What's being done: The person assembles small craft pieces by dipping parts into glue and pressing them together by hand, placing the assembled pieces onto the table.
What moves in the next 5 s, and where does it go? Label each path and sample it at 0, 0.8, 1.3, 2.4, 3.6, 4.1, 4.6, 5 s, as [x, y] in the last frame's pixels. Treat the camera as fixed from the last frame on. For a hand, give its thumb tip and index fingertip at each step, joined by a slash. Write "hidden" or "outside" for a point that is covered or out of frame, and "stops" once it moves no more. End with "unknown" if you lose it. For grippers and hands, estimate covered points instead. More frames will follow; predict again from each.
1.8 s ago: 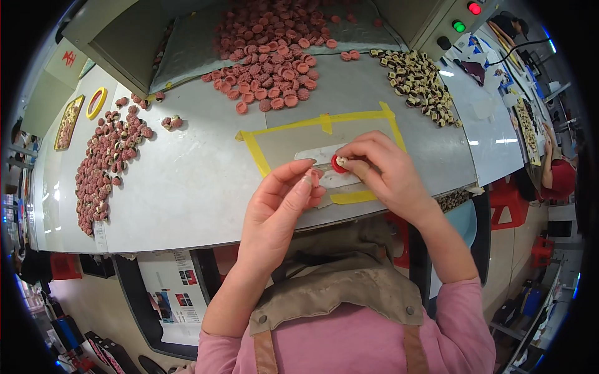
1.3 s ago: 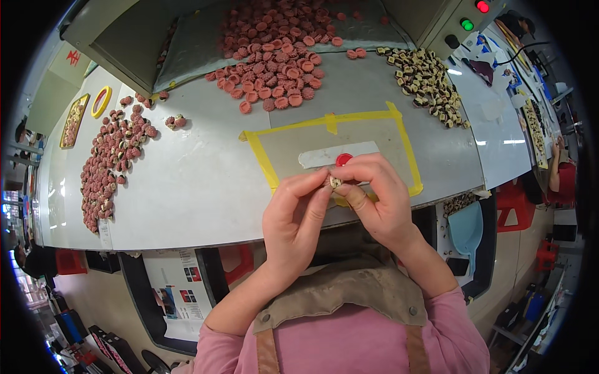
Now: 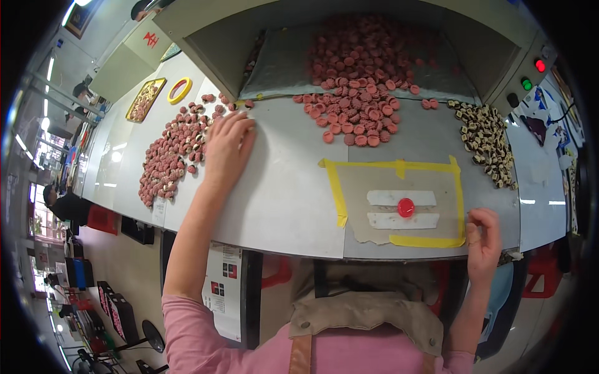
pink textured cap 2: hidden hidden hidden [372, 211] [386, 217] [387, 233] [382, 232] [324, 183]
cream and brown figure piece 2: hidden hidden hidden [436, 193] [394, 219] [393, 235] [387, 235] [329, 187]
left hand: [252, 133]/[251, 123] [316, 111]/[319, 101] [308, 105]/[310, 91] [367, 218]/[371, 198] [377, 219]/[387, 206] [384, 234]/[385, 201] [384, 239]/[383, 204] [251, 133]/[251, 116]
right hand: [470, 226]/[473, 215] [433, 116]/[433, 103] [455, 132]/[451, 123] [444, 201]/[445, 190] [400, 225]/[398, 213] [388, 242]/[397, 222] [386, 245]/[394, 229] [469, 210]/[468, 204]

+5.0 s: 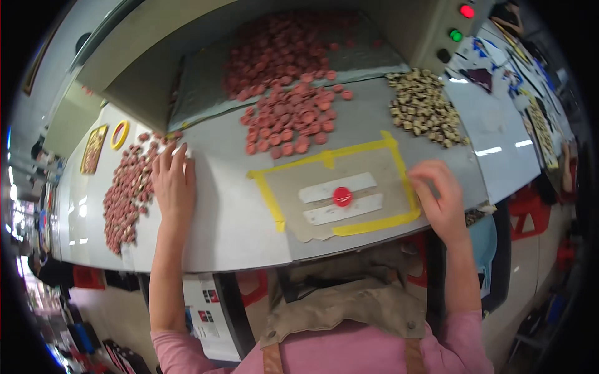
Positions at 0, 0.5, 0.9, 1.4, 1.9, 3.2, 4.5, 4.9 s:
pink textured cap 2: [257, 193] [188, 157] [188, 157] [188, 157] [188, 157] [188, 157] [188, 157] hidden
cream and brown figure piece 2: [263, 195] [194, 160] [194, 160] [194, 160] [194, 160] [194, 160] [194, 160] hidden
pink textured cap 3: hidden [253, 145] [273, 194] [319, 208] [319, 209] [326, 219] hidden hidden
cream and brown figure piece 3: hidden hidden [392, 173] [392, 173] [344, 200] [330, 224] hidden hidden
left hand: [186, 160]/[183, 144] [266, 145]/[263, 131] [269, 195]/[276, 183] [304, 211]/[317, 191] [310, 217]/[317, 196] [315, 211]/[329, 211] [227, 185]/[222, 174] [287, 164]/[283, 146]
right hand: [419, 182]/[416, 175] [399, 105]/[392, 96] [399, 178]/[395, 167] [400, 178]/[398, 167] [354, 206]/[349, 196] [333, 229]/[335, 218] [397, 162]/[399, 144] [404, 152]/[399, 142]

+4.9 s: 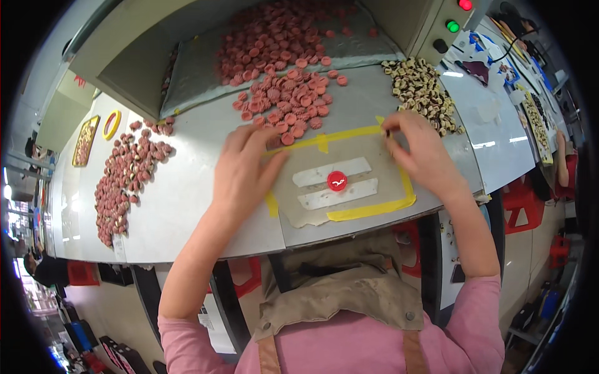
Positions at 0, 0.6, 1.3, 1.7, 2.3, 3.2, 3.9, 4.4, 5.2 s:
pink textured cap 4: hidden [252, 173] [298, 198] [299, 198] [298, 198] [314, 198] [322, 211] hidden hidden
cream and brown figure piece 4: [387, 133] [375, 165] [334, 182] [334, 181] [334, 186] [323, 198] [328, 212] hidden hidden
left hand: [274, 150]/[270, 132] [253, 179]/[257, 169] [293, 203]/[298, 183] [288, 205]/[296, 183] [287, 204]/[295, 184] [309, 205]/[311, 189] [332, 222]/[312, 182] [216, 178]/[213, 165] [276, 146]/[268, 138]
right hand: [394, 137]/[389, 127] [384, 177]/[378, 157] [346, 185]/[347, 175] [346, 187]/[340, 177] [344, 192]/[340, 182] [331, 204]/[326, 192] [328, 220]/[323, 201] [382, 158]/[383, 138] [402, 170]/[394, 158]

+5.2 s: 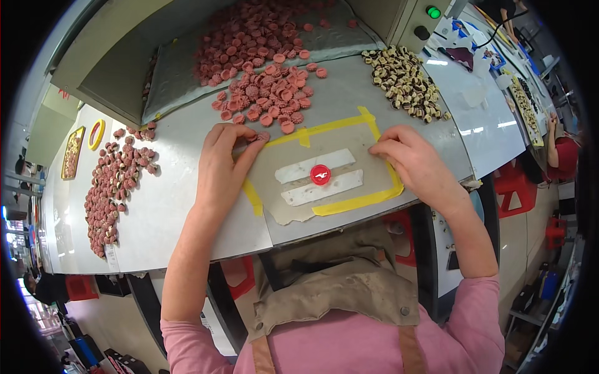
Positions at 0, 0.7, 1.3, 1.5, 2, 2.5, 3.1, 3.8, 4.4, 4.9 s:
pink textured cap 5: [262, 137] [262, 181] [286, 192] [284, 193] [283, 190] [288, 193] [309, 205] hidden hidden hidden
cream and brown figure piece 5: [373, 152] [380, 152] [317, 178] [318, 174] [318, 174] [294, 191] [317, 205] hidden hidden hidden
left hand: [260, 143]/[251, 135] [264, 189]/[262, 167] [276, 196]/[284, 176] [270, 196]/[281, 175] [270, 193]/[279, 173] [282, 196]/[288, 179] [312, 213]/[291, 175] [201, 165]/[196, 153] [177, 313]/[172, 294] unknown
right hand: [388, 159]/[380, 148] [388, 156]/[385, 146] [329, 183]/[321, 173] [330, 178]/[323, 170] [329, 178]/[323, 168] [305, 195]/[296, 183] [314, 218]/[310, 195] [324, 215]/[322, 193] [327, 206]/[323, 192] [334, 199]/[328, 185]

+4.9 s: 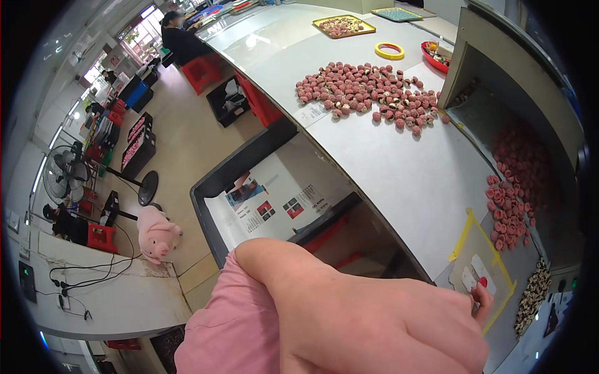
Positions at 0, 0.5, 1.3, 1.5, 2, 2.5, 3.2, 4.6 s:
right hand: [469, 297]/[477, 289] [468, 297]/[474, 288] [477, 308]/[479, 298] [483, 318]/[485, 310] [488, 327]/[490, 320] [453, 327]/[462, 311] [448, 320]/[458, 307] [458, 340]/[469, 338]

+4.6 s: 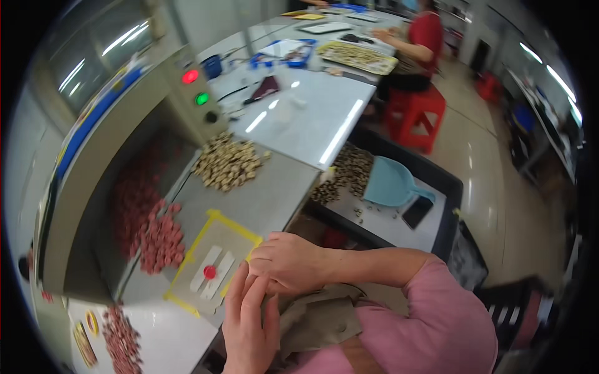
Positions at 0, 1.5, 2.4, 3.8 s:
translucent glue bottle: [292, 110] [267, 149] [212, 267] [285, 118]
left hand: [270, 301]/[265, 278] [156, 257]/[152, 246] [160, 256]/[158, 245] [181, 258]/[173, 244]
right hand: [264, 285]/[260, 272] [273, 161]/[272, 147] [254, 267]/[235, 249] [296, 124]/[300, 106]

